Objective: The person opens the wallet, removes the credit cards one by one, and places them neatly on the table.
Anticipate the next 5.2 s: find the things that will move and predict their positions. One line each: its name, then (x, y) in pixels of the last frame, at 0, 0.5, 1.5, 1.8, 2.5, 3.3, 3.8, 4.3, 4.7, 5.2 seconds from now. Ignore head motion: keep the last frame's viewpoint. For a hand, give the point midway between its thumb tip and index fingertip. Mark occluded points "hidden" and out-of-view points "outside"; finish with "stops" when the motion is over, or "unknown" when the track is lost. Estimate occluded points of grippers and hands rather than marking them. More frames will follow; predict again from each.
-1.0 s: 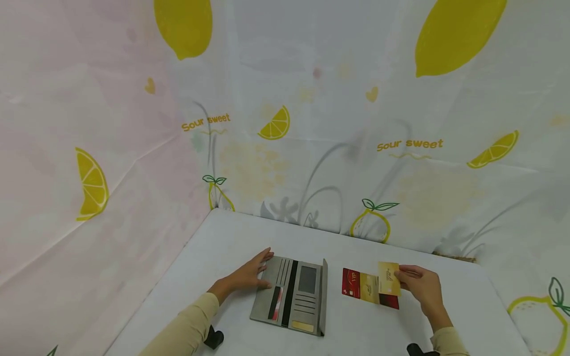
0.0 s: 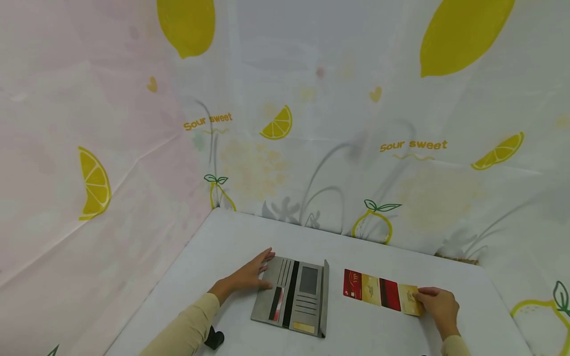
right hand: (414, 294) (409, 296) (334, 271) (293, 281) (279, 300) (275, 296) (274, 296) (282, 296) (283, 295) (295, 294)

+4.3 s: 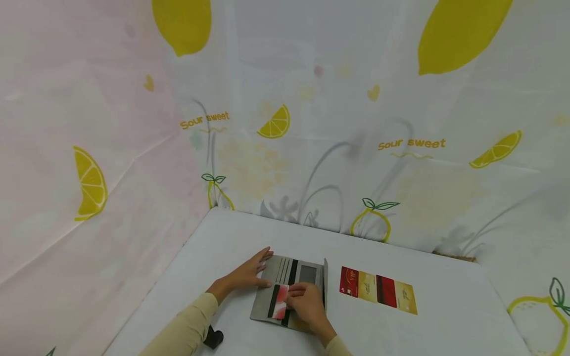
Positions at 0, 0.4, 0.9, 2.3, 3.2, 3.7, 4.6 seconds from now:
pink and white card: (281, 302) (281, 301) (289, 301) (425, 294) (427, 303) stops
right hand: (280, 296) (282, 295) (293, 294) (429, 289) (429, 300) (424, 300) (287, 283)

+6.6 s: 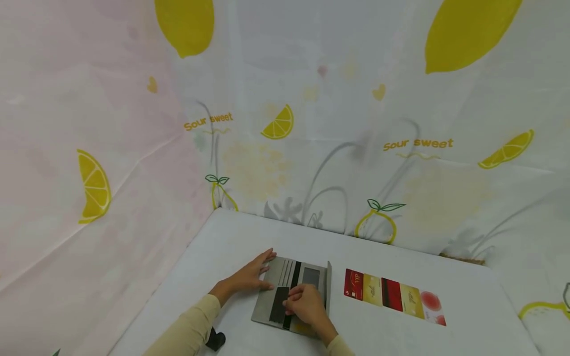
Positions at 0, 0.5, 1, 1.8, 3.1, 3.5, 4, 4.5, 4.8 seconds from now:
black card: (279, 305) (286, 302) (302, 295) (349, 308) (354, 316) stops
gold card: (303, 329) (303, 329) (303, 329) (303, 329) (303, 329) (303, 329) (303, 329) (311, 323) (324, 310)
right hand: (281, 301) (289, 296) (307, 289) (355, 305) (356, 314) (329, 307) (312, 333) (327, 308) (327, 285)

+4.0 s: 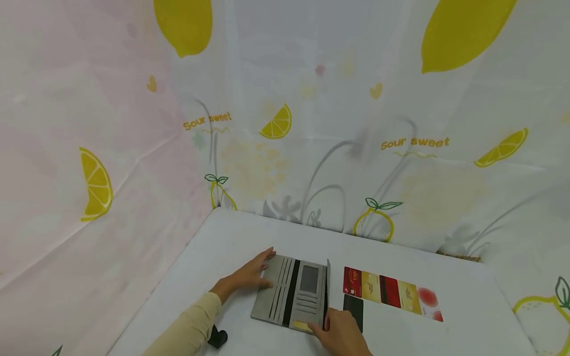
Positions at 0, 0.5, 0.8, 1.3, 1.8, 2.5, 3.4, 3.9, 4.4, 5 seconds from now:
gold card: (304, 326) (311, 319) (323, 306) (323, 294) (322, 293) (321, 293) (322, 292) (323, 288) (331, 291) (344, 288)
left hand: (268, 267) (269, 261) (251, 282) (270, 287) stops
right hand: (311, 329) (326, 305) (326, 282) (320, 272) (323, 291) (320, 290) (320, 285) (318, 284) (334, 288) (352, 281)

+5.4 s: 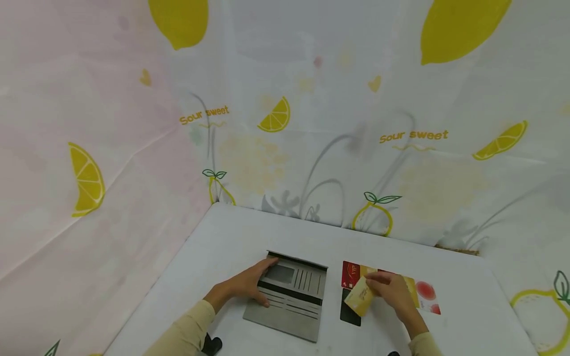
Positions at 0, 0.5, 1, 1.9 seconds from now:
gold card: (361, 296) (379, 313) stops
right hand: (363, 280) (367, 294) (365, 293) (365, 319)

